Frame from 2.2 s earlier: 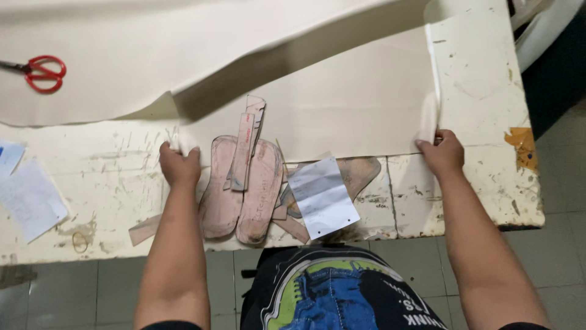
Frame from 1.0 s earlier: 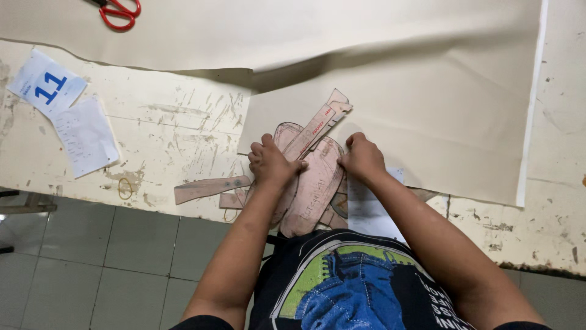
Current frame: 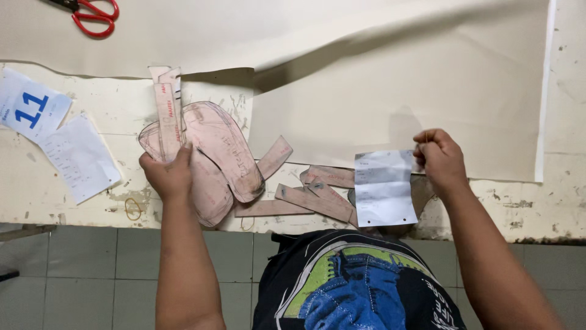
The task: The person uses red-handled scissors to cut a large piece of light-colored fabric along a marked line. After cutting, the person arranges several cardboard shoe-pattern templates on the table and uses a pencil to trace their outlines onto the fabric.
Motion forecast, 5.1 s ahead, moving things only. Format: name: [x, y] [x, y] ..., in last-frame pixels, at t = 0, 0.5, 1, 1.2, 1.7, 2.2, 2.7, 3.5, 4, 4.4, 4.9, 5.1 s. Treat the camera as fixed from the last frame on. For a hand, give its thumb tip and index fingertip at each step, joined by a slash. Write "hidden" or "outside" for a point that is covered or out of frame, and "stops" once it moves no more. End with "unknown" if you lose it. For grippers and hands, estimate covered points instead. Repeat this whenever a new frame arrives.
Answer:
larger pink double-sole cardboard template: [209, 160] [191, 160] [186, 160] [177, 161] stops
creased white paper note: [385, 188] [379, 180] [376, 155] [413, 134] [409, 142] stops
bundle of cardboard strip templates: [168, 112] [137, 131] [127, 130] [129, 136] stops
bunch of loose cardboard strap templates: [311, 194] [311, 194] [311, 194] [311, 194] [310, 195] [290, 196] [297, 181] [245, 207] [246, 165] [222, 160] [185, 198] [189, 197]
left hand: [188, 144]/[154, 148] [154, 155]/[121, 164] [171, 149]/[120, 145] [265, 167]/[246, 146] [280, 156]/[278, 152] [275, 206]/[268, 193] [289, 211]/[278, 193] [245, 196]/[255, 191] [250, 155]/[270, 166] [228, 154]/[242, 149] [188, 182]/[204, 175] [194, 174]/[209, 170]
right hand: [418, 145]/[414, 141] [389, 177]/[403, 176] [393, 155]/[395, 155] [410, 151]/[416, 156] [329, 216]/[350, 168] [324, 206]/[334, 179] [323, 184]/[324, 171] [313, 201]/[306, 181] [296, 168]/[301, 162] [253, 186]/[264, 159] [278, 193]/[292, 186] [312, 201]/[317, 201]

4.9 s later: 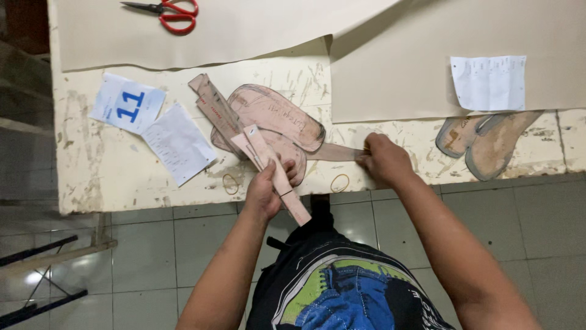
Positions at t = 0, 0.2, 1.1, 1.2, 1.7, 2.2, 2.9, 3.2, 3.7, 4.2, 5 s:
white handwritten paper sheet: [179, 144] [179, 144] [179, 144] [179, 144] [179, 144] [179, 144] [179, 144] [179, 144] [179, 144] [179, 144] [195, 148]
bundle of cardboard strip templates: [218, 110] [218, 110] [217, 105] [217, 105] [197, 101] [194, 83] [213, 113] [207, 110] [205, 117] [138, 88] [110, 156]
bunch of loose cardboard strap templates: [271, 172] [277, 170] [182, 142] [189, 136] hidden hidden hidden hidden hidden hidden hidden
yellow rubber band: [340, 183] [340, 183] [340, 183] [340, 183] [340, 183] [349, 188] [345, 171] [273, 112] [239, 89] [197, 61] hidden
left hand: [271, 157]/[282, 152] [278, 148]/[288, 144] [185, 137]/[194, 134] [192, 133]/[201, 130] [219, 113]/[232, 112] [226, 111]/[231, 100] [230, 110]/[242, 115] [228, 109]/[249, 105] [220, 115]/[235, 105] [169, 118]/[171, 101] [125, 152]/[118, 147]
right hand: [358, 158]/[369, 149] [397, 157]/[398, 159] [237, 138]/[254, 119] [239, 137]/[254, 123] [223, 143]/[238, 115] [354, 179]/[370, 188] [344, 160]/[350, 165] [286, 120]/[290, 116] [246, 119]/[247, 116] [234, 60]/[218, 60] [208, 150]/[218, 126]

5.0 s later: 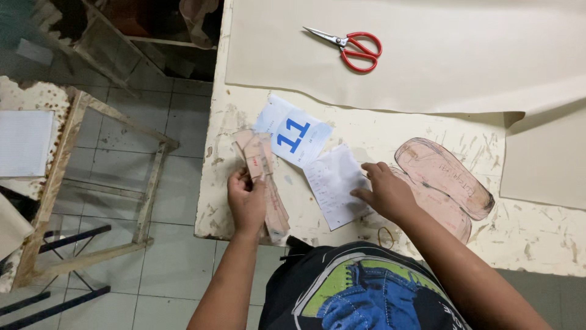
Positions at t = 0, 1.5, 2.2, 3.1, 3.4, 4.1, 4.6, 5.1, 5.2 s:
smaller double-sole cardboard template marked 38: outside outside outside outside outside [460, 160] [436, 114] [447, 93] [447, 93]
creased white paper note: outside outside outside outside outside outside outside [489, 149] [476, 149]
calendar page with blue 11: [291, 132] [474, 153] [513, 146] stops
white handwritten paper sheet: [337, 186] [471, 196] [488, 213] stops
thin yellowish pencil: hidden hidden hidden hidden outside outside outside [537, 131] [524, 124]
left hand: [263, 176]/[250, 167] [438, 180]/[435, 159] [553, 230]/[544, 194] outside outside [445, 195]/[438, 189] [425, 152]/[424, 151] [476, 159]/[460, 150] [468, 157]/[457, 147]
right hand: [353, 192]/[362, 168] outside outside outside outside outside outside [518, 135]/[507, 125] [510, 127]/[503, 124]

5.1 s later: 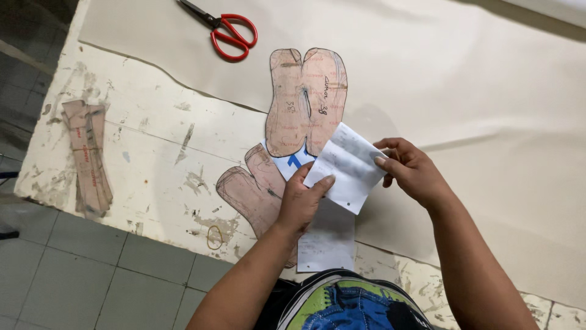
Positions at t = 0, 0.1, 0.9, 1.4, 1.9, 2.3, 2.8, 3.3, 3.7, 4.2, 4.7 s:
larger pink double-sole cardboard template: [256, 194] [256, 194] [256, 194] [256, 194] [256, 194] [260, 210] [182, 201] [217, 135] [196, 106] [432, 205] [414, 204]
creased white paper note: [346, 168] [337, 165] [336, 139] stops
white handwritten paper sheet: [327, 238] [327, 238] [327, 238] [327, 238] [326, 231] [323, 238] [312, 250] [284, 238] [283, 258] stops
thin yellowish pencil: [408, 160] [395, 149] [390, 124] [370, 147] [358, 175] [349, 197] [336, 226] [350, 223] [360, 221] hidden hidden
left hand: [331, 176]/[327, 163] [324, 172]/[322, 159] [309, 186]/[288, 170] [293, 175]/[286, 160] [257, 198]/[227, 168] [229, 201]/[214, 172] [102, 223]/[97, 200] [175, 186]/[167, 175] [173, 181]/[165, 165] [361, 219]/[360, 193] [346, 226]/[349, 204]
right hand: [378, 158]/[378, 147] [379, 150]/[381, 145] [366, 130]/[383, 117] [332, 170]/[335, 140] [340, 204]/[349, 185] [338, 221]/[345, 211] [332, 241]/[330, 233] [315, 229]/[311, 211] [349, 237]/[362, 222] [477, 249]/[480, 239] [445, 242]/[457, 233]

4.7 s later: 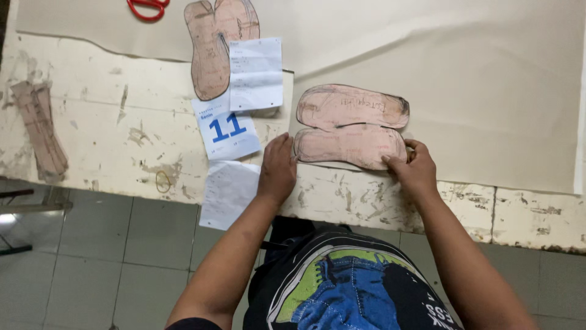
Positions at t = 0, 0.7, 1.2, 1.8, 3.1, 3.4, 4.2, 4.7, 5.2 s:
thin yellowish pencil: hidden hidden hidden hidden hidden [437, 167] [419, 163] [411, 162] hidden
left hand: [293, 160]/[290, 138] [294, 162]/[291, 144] [290, 160]/[288, 144] [290, 160]/[289, 145] [291, 160]/[289, 144] [307, 161]/[301, 138] [310, 165]/[305, 153] [294, 159]/[289, 146] [294, 159]/[288, 146]
right hand: [388, 157]/[403, 149] [393, 170]/[408, 151] [393, 173]/[400, 156] [394, 173]/[401, 157] [394, 171]/[400, 162] [416, 162]/[406, 159] [405, 162]/[408, 155] [398, 162]/[404, 150] [395, 170]/[402, 149]

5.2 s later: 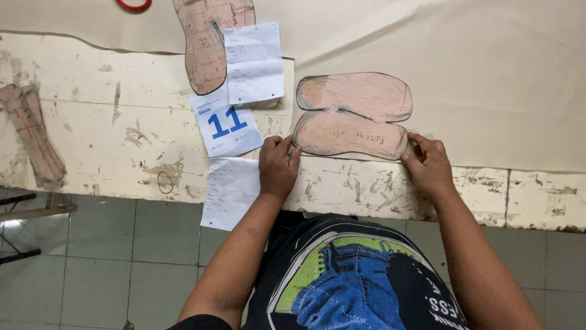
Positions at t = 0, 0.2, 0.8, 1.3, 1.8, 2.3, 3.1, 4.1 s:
left hand: [298, 150]/[291, 138] [298, 149]/[291, 138] [296, 149]/[289, 137] [297, 150]/[290, 138] [297, 149]/[290, 138] [315, 154]/[317, 153] [376, 183]/[368, 161] [369, 163]/[368, 150]
right hand: [403, 156]/[410, 134] [402, 156]/[409, 135] [400, 157]/[407, 137] [402, 158]/[408, 137] [402, 159]/[408, 137] [402, 158]/[407, 138] [317, 149]/[320, 147] [303, 119]/[306, 118]

